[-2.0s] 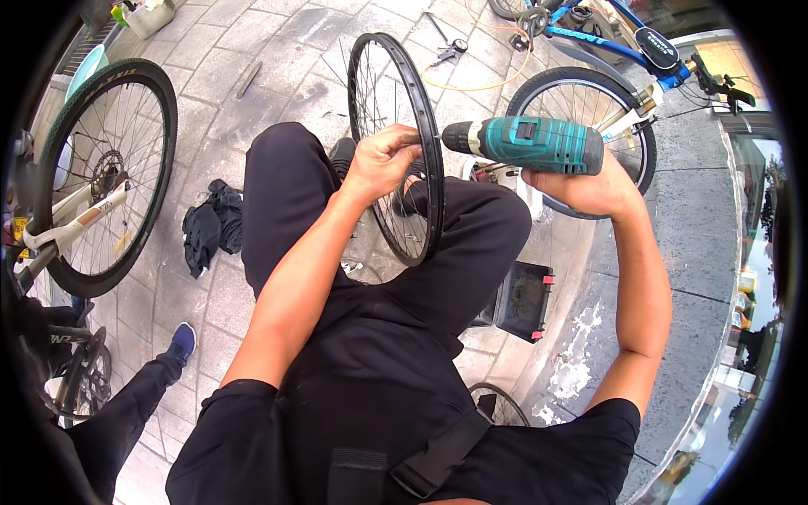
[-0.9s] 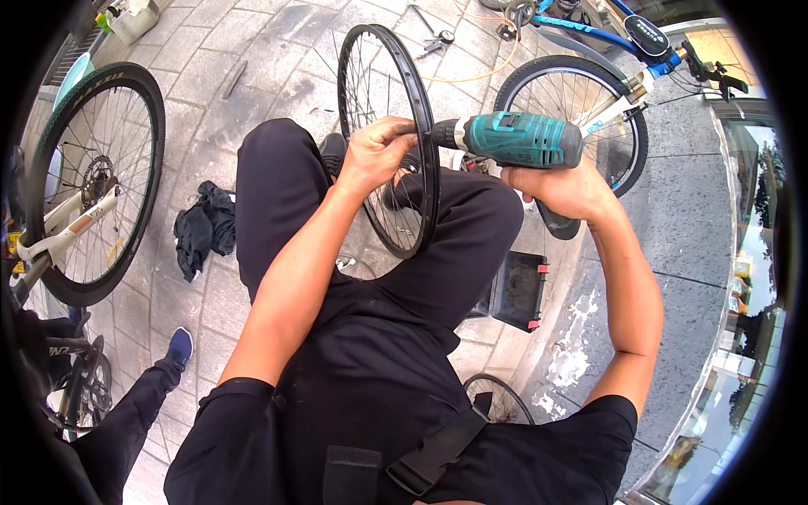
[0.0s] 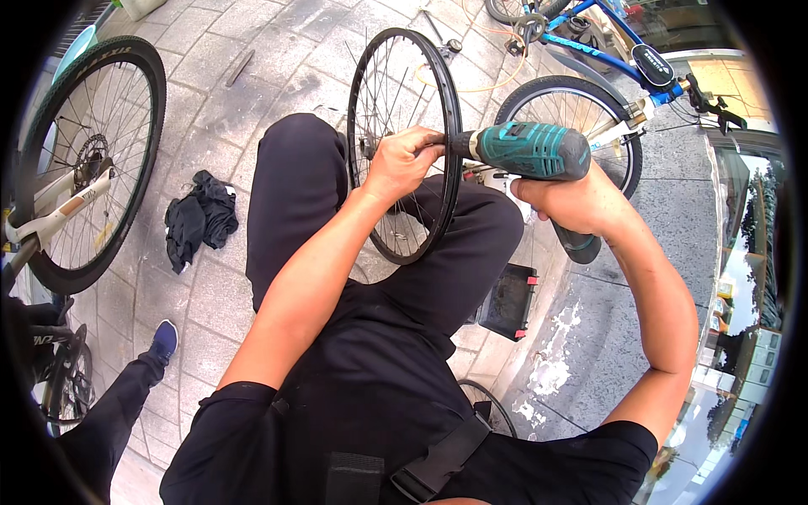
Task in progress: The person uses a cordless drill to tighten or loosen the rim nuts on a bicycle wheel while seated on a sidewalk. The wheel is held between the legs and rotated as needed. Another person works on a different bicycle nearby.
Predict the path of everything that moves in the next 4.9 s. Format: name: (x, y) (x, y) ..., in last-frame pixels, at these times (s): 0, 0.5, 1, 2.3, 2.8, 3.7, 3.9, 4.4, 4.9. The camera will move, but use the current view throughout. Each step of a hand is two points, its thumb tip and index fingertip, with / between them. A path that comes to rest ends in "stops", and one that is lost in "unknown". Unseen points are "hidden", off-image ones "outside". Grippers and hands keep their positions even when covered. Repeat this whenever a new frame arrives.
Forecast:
teal cordless drill: (534, 151) (532, 155) (540, 152) (537, 155) (522, 136) (543, 120) (526, 109) (545, 125) (543, 157)
black spoked wheel without tire: (403, 146) (402, 148) (405, 148) (406, 151) (397, 150) (413, 142) (399, 141) (390, 136) (390, 133)
left hand: (440, 148)/(444, 139) (433, 149)/(438, 140) (439, 149)/(444, 141) (436, 152)/(440, 147) (422, 142)/(419, 140) (434, 118)/(418, 119) (421, 130)/(418, 122) (439, 149)/(440, 142) (429, 149)/(431, 141)
right hand: (520, 187)/(506, 164) (523, 189)/(509, 167) (534, 187)/(514, 163) (534, 192)/(521, 167) (519, 176)/(513, 161) (531, 156)/(529, 147) (515, 145)/(513, 137) (527, 159)/(525, 152) (523, 191)/(525, 183)

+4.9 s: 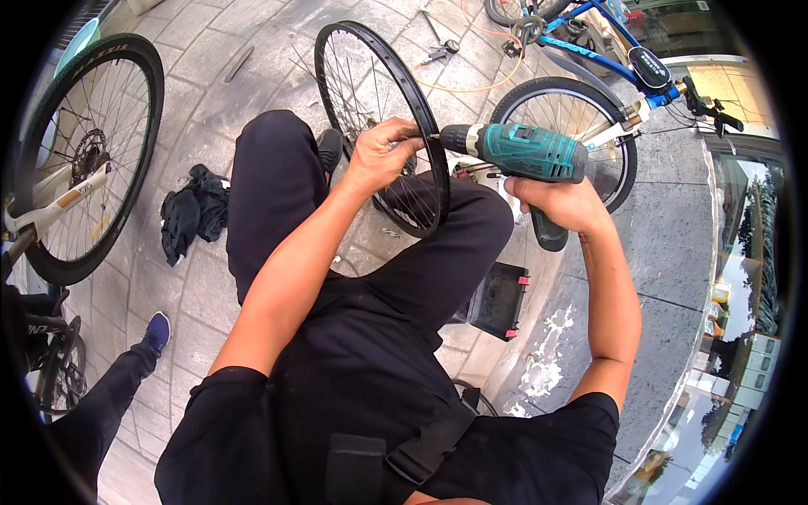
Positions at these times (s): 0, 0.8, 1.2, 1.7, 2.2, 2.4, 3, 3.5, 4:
teal cordless drill: (532, 153) (515, 156) (505, 141) (507, 143) (485, 137) (494, 138) (495, 139) (499, 139) (487, 136)
left hand: (420, 145)/(422, 137) (422, 144)/(420, 137) (418, 142)/(417, 137) (417, 142)/(415, 137) (405, 138)/(406, 134) (411, 138)/(411, 132) (415, 144)/(415, 135) (417, 143)/(423, 133) (408, 145)/(406, 132)
right hand: (510, 187)/(513, 179) (528, 183)/(526, 160) (521, 172)/(523, 151) (523, 173)/(523, 150) (514, 170)/(514, 157) (517, 173)/(518, 160) (519, 171)/(519, 161) (524, 170)/(524, 153) (510, 164)/(514, 146)

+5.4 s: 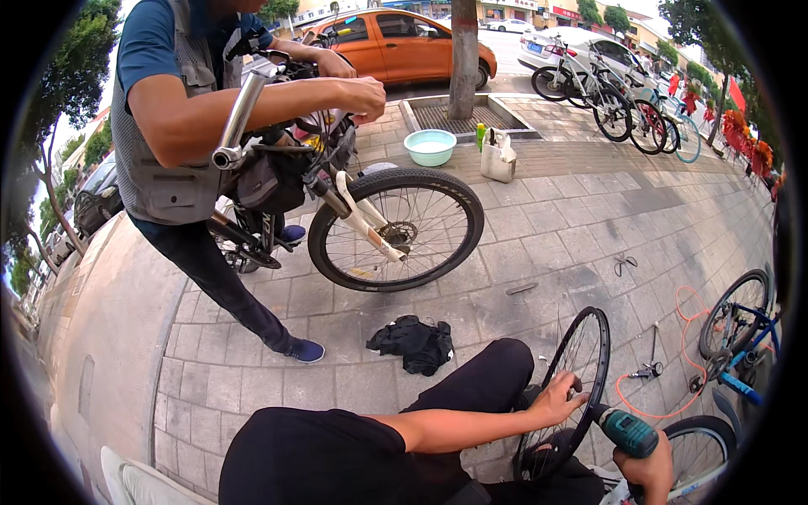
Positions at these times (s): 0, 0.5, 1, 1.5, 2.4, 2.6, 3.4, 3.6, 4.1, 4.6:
teal cordless drill: (627, 432) (644, 413) (649, 446) (638, 452) (634, 457) (634, 456) (630, 466) (632, 466) (646, 448) (641, 449)
black spoked wheel without tire: (563, 398) (570, 393) (572, 399) (575, 396) (577, 399) stops
left hand: (583, 395)/(578, 385) (577, 409)/(585, 408) (582, 414)/(585, 412) (583, 413)/(590, 408) (585, 417)/(590, 412) (584, 418)/(590, 412) (590, 429)/(595, 422) stops
right hand: (620, 455)/(627, 446) (629, 434)/(632, 424) (627, 465)/(635, 449) (613, 466)/(615, 461) (612, 471)/(620, 459) (611, 471)/(616, 463) (605, 460)/(601, 469) (608, 459)/(601, 473) (617, 458)/(615, 463) (613, 456)/(616, 451)

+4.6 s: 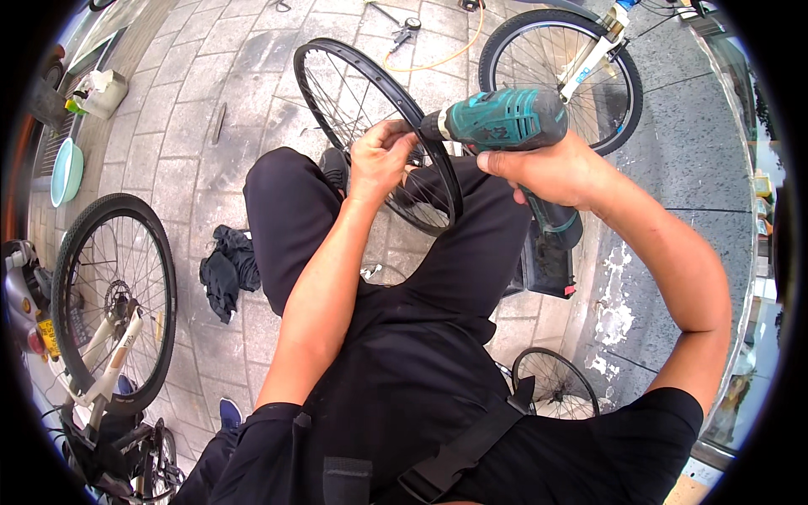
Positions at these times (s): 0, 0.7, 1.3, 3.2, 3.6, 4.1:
teal cordless drill: (508, 122) (508, 154) (511, 144) (487, 120) (474, 117) (472, 108)
right hand: (483, 161)/(478, 147) (525, 175)/(522, 153) (539, 122)/(518, 106) (523, 132)/(520, 115) (515, 130)/(514, 114) (512, 117)/(513, 104)

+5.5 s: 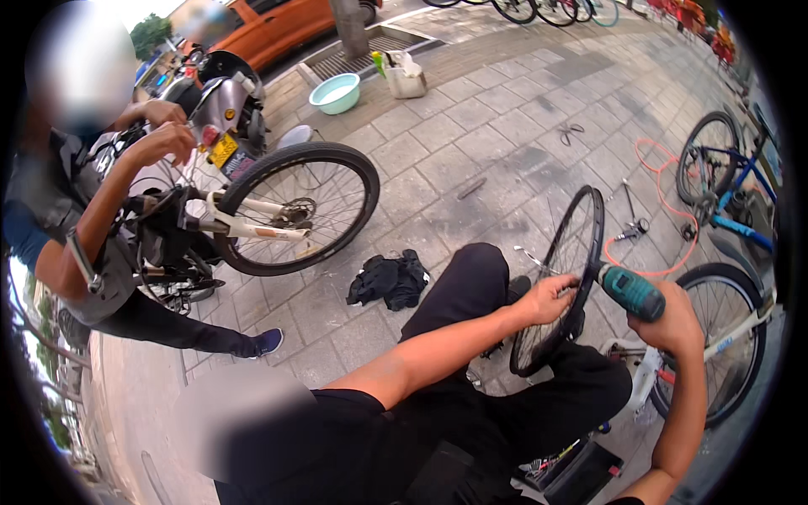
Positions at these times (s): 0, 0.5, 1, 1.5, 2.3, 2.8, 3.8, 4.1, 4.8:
teal cordless drill: (631, 292) (652, 262) (654, 321) (659, 332) (674, 339) (663, 316) (648, 291) (648, 289) (643, 309)
black spoked wheel without tire: (558, 282) (574, 278) (570, 297) (572, 303) (583, 318) (576, 310) (557, 306) stops
left hand: (574, 293)/(578, 282) (579, 273)/(584, 267) (589, 291)/(593, 287) (593, 302)/(595, 298) (611, 331)/(613, 326) (600, 317)/(603, 313) (593, 305)/(596, 300) (591, 303)/(593, 301) (586, 310)/(585, 306)
right hand: (639, 321)/(640, 302) (646, 292)/(645, 278) (638, 345)/(641, 327) (632, 346)/(634, 353) (647, 344)/(642, 368) (641, 337)/(645, 347) (637, 330)/(635, 304) (638, 325)/(637, 300) (630, 340)/(627, 317)

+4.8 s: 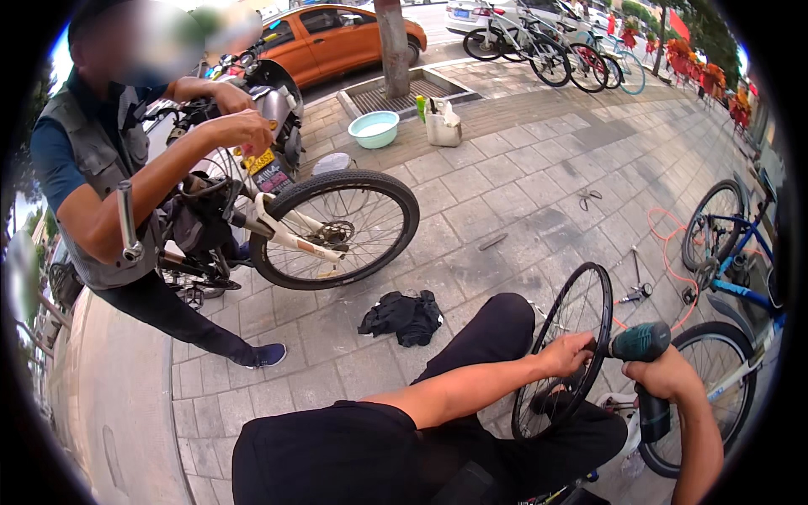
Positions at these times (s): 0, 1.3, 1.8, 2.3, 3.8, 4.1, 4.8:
teal cordless drill: (640, 343) (643, 348) (627, 334) (641, 329) (629, 378) (638, 363) (645, 351)
black spoked wheel without tire: (563, 352) (558, 349) (554, 342) (559, 340) (572, 340) stops
left hand: (587, 354)/(585, 349) (592, 333)/(583, 332) (583, 336)/(581, 339) (587, 342)/(589, 339) (587, 342)/(589, 339) (592, 342)/(594, 339) (593, 352)/(596, 350)
right hand: (629, 370)/(626, 352) (634, 376)/(637, 370) (617, 357)/(618, 351) (632, 355)/(627, 335) (643, 387)/(645, 362) (650, 373)/(652, 353) (653, 374)/(659, 362)

